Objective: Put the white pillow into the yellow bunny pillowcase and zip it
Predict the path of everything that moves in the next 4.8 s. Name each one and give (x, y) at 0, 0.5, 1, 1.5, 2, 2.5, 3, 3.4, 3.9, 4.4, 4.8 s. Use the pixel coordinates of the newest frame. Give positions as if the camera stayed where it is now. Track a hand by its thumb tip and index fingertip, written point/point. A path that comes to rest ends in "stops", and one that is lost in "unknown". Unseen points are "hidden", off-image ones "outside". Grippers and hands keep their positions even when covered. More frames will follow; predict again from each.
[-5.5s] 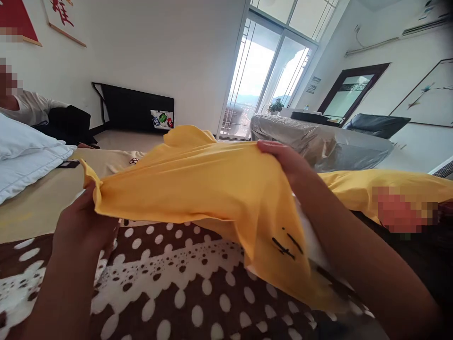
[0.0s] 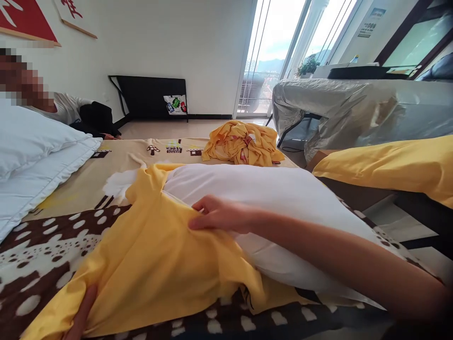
yellow bunny pillowcase: (156, 260) (150, 275) (138, 306) (130, 238) (121, 207) (124, 218) (119, 215) (111, 212) (142, 197) (147, 190) (149, 188)
white pillow: (273, 217) (260, 221) (275, 234) (375, 234) hidden (415, 220) (440, 227) (398, 217) (379, 212) (381, 215) (382, 223)
right hand: (192, 223)/(196, 224) (225, 171)/(225, 164) (231, 155)/(242, 160) (294, 212)/(287, 182) (218, 241)/(194, 192) (221, 231)/(200, 196) (219, 229)/(196, 185) (209, 226)/(195, 192) (272, 193)/(252, 161) (269, 227)/(245, 177) (258, 245)/(234, 192)

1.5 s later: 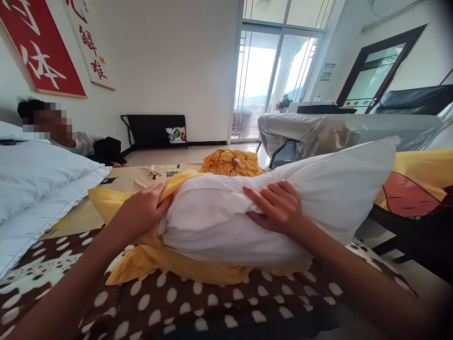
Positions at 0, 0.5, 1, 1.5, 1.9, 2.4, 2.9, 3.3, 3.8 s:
yellow bunny pillowcase: (142, 231) (140, 206) (139, 217) (135, 217) (137, 207) (151, 204) (154, 200) (154, 201) (164, 202)
white pillow: (273, 212) (287, 210) (274, 202) (277, 202) (277, 203) (269, 201) (273, 203) (273, 207) (278, 209)
left hand: (172, 195)/(167, 194) (148, 169)/(145, 179) (176, 195)/(171, 196) (167, 193)/(162, 202) (192, 177)/(185, 186) (211, 186)/(206, 193) (205, 171)/(207, 163) (221, 169)/(220, 168) (240, 181)/(241, 181)
right hand: (244, 209)/(240, 191) (198, 231)/(183, 199) (202, 227)/(188, 203) (200, 226)/(185, 195) (195, 225)/(186, 202) (232, 198)/(221, 179) (232, 221)/(217, 190) (225, 234)/(211, 200) (228, 199)/(226, 194)

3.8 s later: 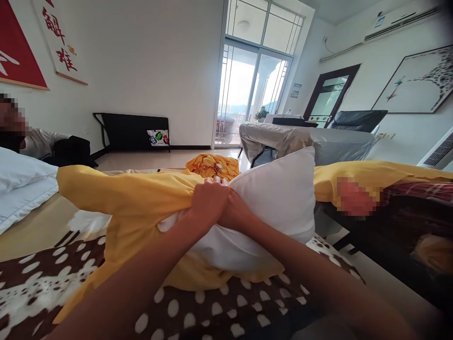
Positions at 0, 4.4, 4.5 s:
yellow bunny pillowcase: (134, 212) (97, 242) (100, 247)
white pillow: (255, 215) (231, 206) (231, 206)
right hand: (207, 206)/(206, 201) (96, 205)/(87, 209) (100, 204)/(92, 207)

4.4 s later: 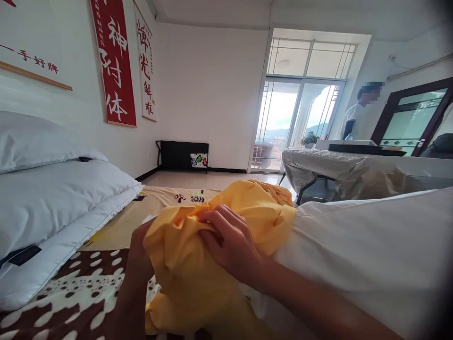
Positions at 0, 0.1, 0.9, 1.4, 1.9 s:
yellow bunny pillowcase: (209, 260) (209, 265) (209, 247) (205, 239) (208, 249)
right hand: (206, 225)/(199, 227) (205, 224)/(200, 226) (220, 180)/(223, 191) (227, 196)/(228, 201) (183, 200)/(200, 206)

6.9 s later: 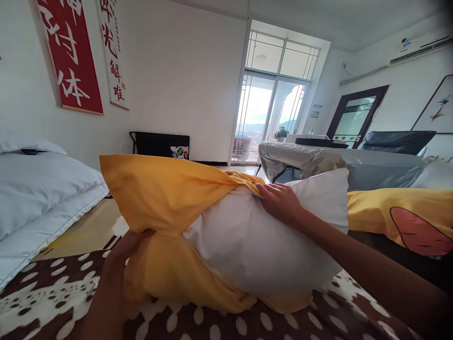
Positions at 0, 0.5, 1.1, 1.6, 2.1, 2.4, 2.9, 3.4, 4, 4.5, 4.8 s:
yellow bunny pillowcase: (163, 217) (167, 258) (166, 254) (171, 256) (188, 251) (199, 266) (183, 270) (175, 248) (155, 229) (169, 234) (166, 246)
white pillow: (265, 236) (275, 276) (275, 253) (271, 247) (274, 232) (274, 244) (283, 252) (268, 270) (288, 269) (296, 276) (301, 280)
left hand: (159, 225)/(156, 223) (157, 225)/(153, 234) (227, 265)/(232, 267) (234, 288)/(234, 293) (257, 251)/(257, 254) (240, 241)/(235, 241) (227, 238)/(219, 244) (231, 252)/(216, 264) (210, 201)/(211, 199) (242, 226)/(245, 219) (228, 230)/(227, 227)
right hand: (263, 193)/(258, 193) (243, 204)/(247, 206) (256, 326)/(233, 271) (259, 279)/(238, 261) (241, 232)/(230, 233) (245, 260)/(239, 261) (264, 277)/(251, 268) (231, 223)/(234, 216) (227, 267)/(222, 227) (229, 249)/(229, 254) (235, 245)/(232, 240)

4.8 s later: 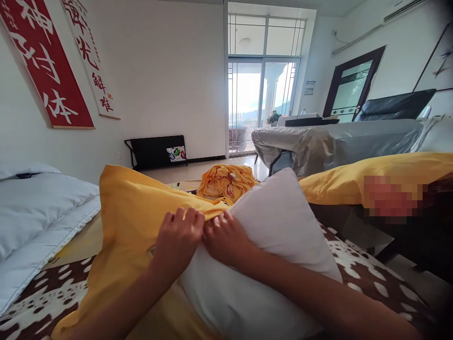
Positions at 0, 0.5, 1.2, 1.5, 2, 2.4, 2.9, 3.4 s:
yellow bunny pillowcase: (134, 241) (135, 243) (133, 241) (141, 241) (135, 238) (137, 239) (144, 240) (144, 236)
white pillow: (262, 255) (257, 261) (259, 262) (259, 259) (256, 257) (256, 265) (257, 264) (253, 257)
left hand: (189, 220)/(193, 218) (189, 214)/(182, 226) (175, 222)/(181, 217) (207, 212)/(209, 210) (206, 211)/(203, 217) (214, 204)/(216, 203) (216, 213)/(220, 213) (220, 229)/(222, 228)
right hand: (204, 232)/(204, 229) (198, 229)/(200, 218) (199, 228)/(201, 221) (203, 230)/(202, 225) (231, 231)/(217, 211) (225, 254)/(226, 244) (228, 226)/(225, 224) (229, 216)/(227, 215)

